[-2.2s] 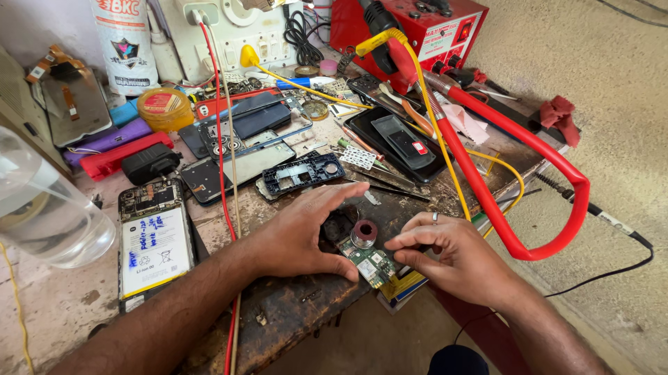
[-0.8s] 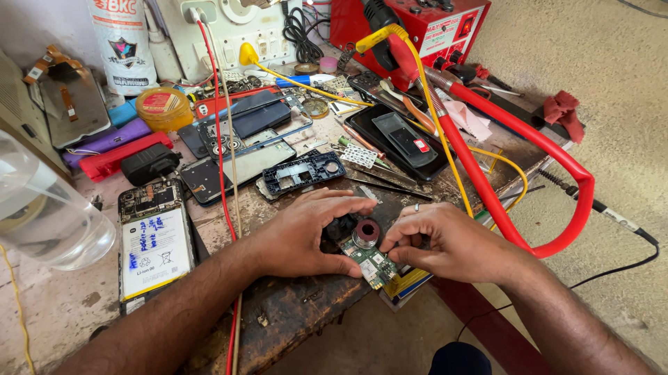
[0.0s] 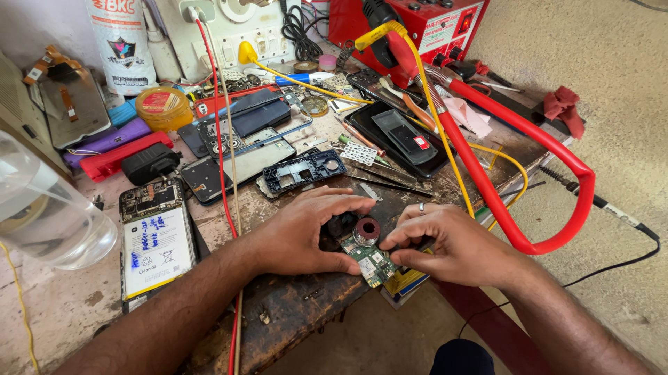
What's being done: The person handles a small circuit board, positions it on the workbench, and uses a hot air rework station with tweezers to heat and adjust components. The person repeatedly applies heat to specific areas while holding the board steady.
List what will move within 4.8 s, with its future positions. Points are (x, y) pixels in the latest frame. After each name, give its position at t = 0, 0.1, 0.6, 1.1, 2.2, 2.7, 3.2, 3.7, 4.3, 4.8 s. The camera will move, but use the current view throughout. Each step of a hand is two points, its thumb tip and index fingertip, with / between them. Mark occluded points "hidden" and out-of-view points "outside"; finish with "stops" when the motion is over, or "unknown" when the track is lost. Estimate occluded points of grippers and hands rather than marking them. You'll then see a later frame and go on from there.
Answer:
left hand: (355, 277)/(371, 203) (355, 277)/(372, 202) (356, 281)/(383, 207) (354, 279)/(374, 184) (354, 277)/(374, 184) (355, 276)/(374, 183) (358, 276)/(375, 183) (359, 279)/(374, 183) (357, 282)/(373, 185) (355, 283)/(370, 187)
right hand: (396, 263)/(387, 250) (395, 263)/(388, 251) (393, 261)/(395, 252) (391, 261)/(389, 252) (391, 259)/(388, 253) (396, 264)/(389, 255) (401, 273)/(381, 251) (402, 283)/(384, 249) (397, 287)/(390, 267) (396, 287)/(390, 270)

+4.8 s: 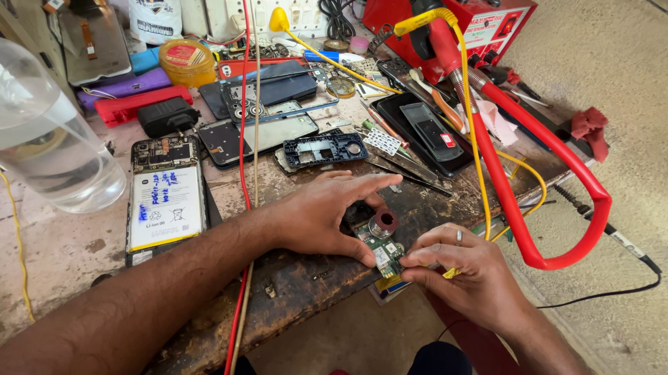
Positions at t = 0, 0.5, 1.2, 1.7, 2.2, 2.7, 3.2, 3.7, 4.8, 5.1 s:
black metal tweezers: (411, 177) (411, 177) (411, 177) (411, 177) (411, 177) (411, 177) (411, 177) (411, 177) (398, 167) (426, 159)
left hand: (370, 268)/(399, 175) (369, 268)/(399, 175) (369, 269)/(399, 175) (369, 268)/(400, 175) (369, 269)/(400, 174) (370, 267)/(400, 175) (371, 268)/(400, 175) (369, 269)/(399, 175) (375, 164)/(385, 139) (405, 169)/(426, 130)
right hand: (408, 279)/(406, 261) (409, 277)/(407, 260) (408, 278)/(407, 260) (407, 279)/(405, 261) (408, 280)/(406, 259) (408, 280)/(407, 260) (407, 279)/(408, 260) (416, 284)/(417, 260) (431, 190)/(436, 181) (462, 183)/(466, 182)

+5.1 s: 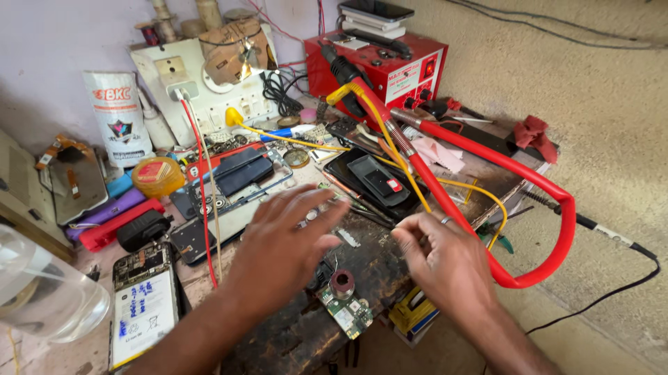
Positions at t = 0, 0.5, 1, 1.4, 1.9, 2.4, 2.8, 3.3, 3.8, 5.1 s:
black metal tweezers: (373, 215) (275, 168) (260, 183) (241, 176) (250, 176) (269, 184) (274, 181) (283, 185) (321, 236) (318, 269)
red and black hot air gun with hose: (357, 84) (357, 84) (353, 82) (362, 55) (449, 97) (422, 75) (422, 81) (450, 85) (489, 297) (372, 339)
left hand: (334, 241)/(341, 203) (284, 190)/(293, 183) (280, 192)/(285, 185) (266, 184)/(273, 181) (262, 180)/(278, 182) (278, 191)/(291, 184) (286, 190)/(299, 183) (290, 190)/(301, 182) (326, 241)/(335, 231) (336, 284)/(337, 274)
right hand: (399, 234)/(405, 231) (420, 120)/(410, 123) (356, 110)/(372, 108) (367, 86)/(388, 63) (434, 124)/(436, 114) (413, 92)/(408, 92) (412, 98)/(410, 98) (431, 111)/(431, 98) (459, 301)/(477, 272) (345, 341)/(355, 328)

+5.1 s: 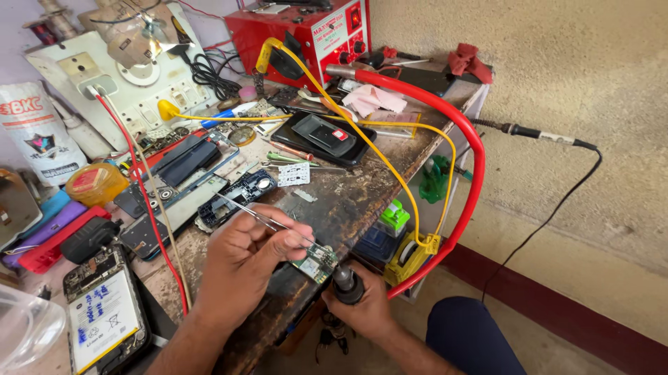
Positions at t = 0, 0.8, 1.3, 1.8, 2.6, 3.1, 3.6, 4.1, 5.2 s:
black metal tweezers: (267, 221) (258, 217) (265, 211) (273, 220) (273, 223) (276, 224) (276, 224) (274, 223) (281, 225)
left hand: (291, 233)/(291, 224) (277, 220)/(283, 217) (280, 221)/(288, 209) (294, 237)/(293, 223) (298, 240)/(293, 233) (300, 241)/(296, 235) (301, 242)/(296, 239) (295, 236)/(292, 232) (301, 239)/(299, 235)
right hand: (325, 296)/(332, 282) (329, 296)/(332, 278) (335, 297)/(342, 283) (336, 298)/(343, 286) stops

